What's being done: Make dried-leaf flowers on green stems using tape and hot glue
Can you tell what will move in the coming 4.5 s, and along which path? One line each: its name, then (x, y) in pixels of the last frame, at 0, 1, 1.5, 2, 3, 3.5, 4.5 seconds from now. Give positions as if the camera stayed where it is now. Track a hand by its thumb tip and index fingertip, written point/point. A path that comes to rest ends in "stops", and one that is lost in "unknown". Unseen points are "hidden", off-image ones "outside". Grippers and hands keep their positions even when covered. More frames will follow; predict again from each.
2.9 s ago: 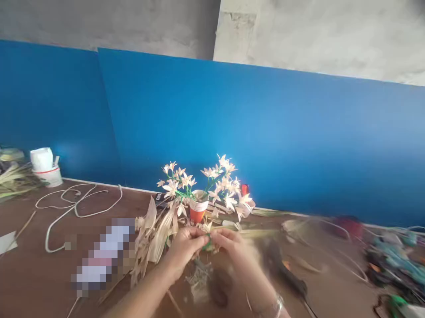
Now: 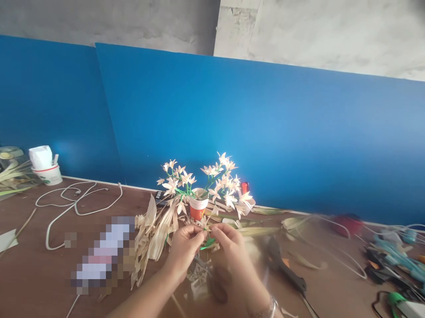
dried-leaf flower on a thin stem: (205, 226) (214, 234) (214, 236) (212, 237) (212, 238) (212, 237) (212, 233)
green tape strip: (208, 244) hidden hidden hidden (203, 259) (205, 259) hidden
left hand: (209, 230)/(206, 239) (216, 247)/(212, 253) (214, 247)/(210, 252) (210, 252)/(208, 254) (211, 252)/(206, 252) (209, 252)/(207, 256) (210, 248)/(208, 254)
right hand: (212, 226)/(210, 232) (213, 240)/(217, 247) (212, 242)/(219, 246) (209, 245)/(217, 249) (211, 244)/(215, 248) (210, 246)/(218, 250) (207, 240)/(218, 248)

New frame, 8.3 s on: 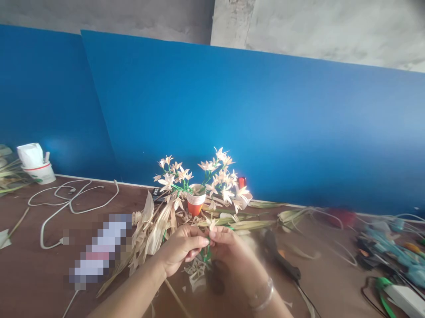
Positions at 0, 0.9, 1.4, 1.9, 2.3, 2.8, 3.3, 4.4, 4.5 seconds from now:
dried-leaf flower on a thin stem: (212, 229) (207, 228) (208, 229) (208, 229) (202, 218) (204, 219) (210, 234) (206, 229) (206, 229)
green tape strip: (207, 255) (206, 254) (206, 253) (205, 253) (204, 228) (207, 236) (208, 248) stops
left hand: (209, 242)/(208, 246) (209, 239)/(207, 245) (208, 245)/(206, 250) (207, 243)/(204, 247) (205, 229)/(204, 238) (203, 224)/(204, 227) (207, 237)/(214, 238) (209, 232)/(208, 237) (209, 232)/(209, 237)

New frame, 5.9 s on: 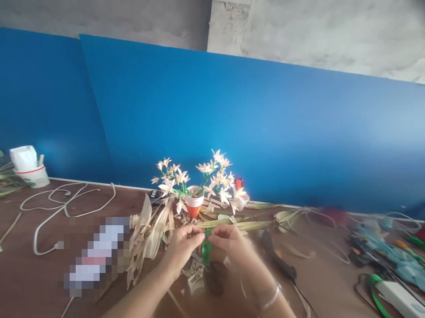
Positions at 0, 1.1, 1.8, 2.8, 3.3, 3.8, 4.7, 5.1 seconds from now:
green tape strip: (207, 248) (212, 251) (210, 256) (206, 247) stops
black hot glue gun: (273, 253) (241, 236) (231, 235) (228, 239) (220, 246) stops
left hand: (206, 234)/(206, 238) (211, 242)/(210, 247) (211, 243)/(213, 241) (203, 231)/(202, 235) (202, 232)/(202, 233) stops
right hand: (209, 236)/(210, 240) (223, 240)/(225, 242) (215, 237)/(218, 241) (218, 241)/(217, 242) (212, 248)/(210, 251) (213, 247)/(212, 251) (214, 248)/(213, 255) (214, 249)/(214, 256)

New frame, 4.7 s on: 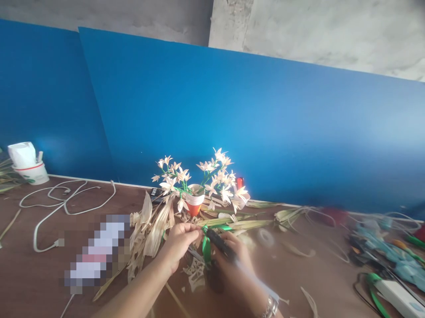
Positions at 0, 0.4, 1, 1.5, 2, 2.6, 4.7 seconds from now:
green tape strip: (207, 247) (207, 248) (206, 248) (206, 248) (206, 246) (207, 245) (222, 245)
black hot glue gun: (222, 245) (222, 245) (222, 245) (222, 245) (248, 246) (272, 246) (277, 252)
left hand: (203, 231)/(204, 232) (203, 231)/(204, 231) (203, 232)/(204, 230) (204, 231)/(203, 232) (201, 232)/(204, 233) (204, 231)/(203, 232) (201, 237)/(205, 242)

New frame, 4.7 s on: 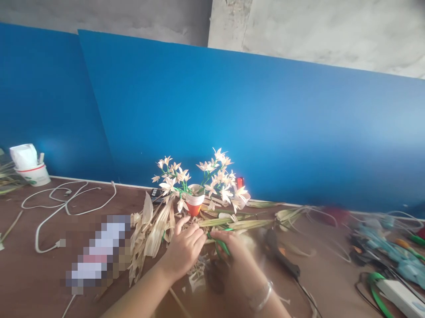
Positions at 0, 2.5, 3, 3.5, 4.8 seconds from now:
green tape strip: (222, 246) (224, 246) (218, 235) hidden (214, 244)
left hand: (201, 237)/(205, 242) (200, 236)/(205, 241) (202, 235)/(205, 239) (207, 235)/(206, 235) (212, 246)/(210, 246)

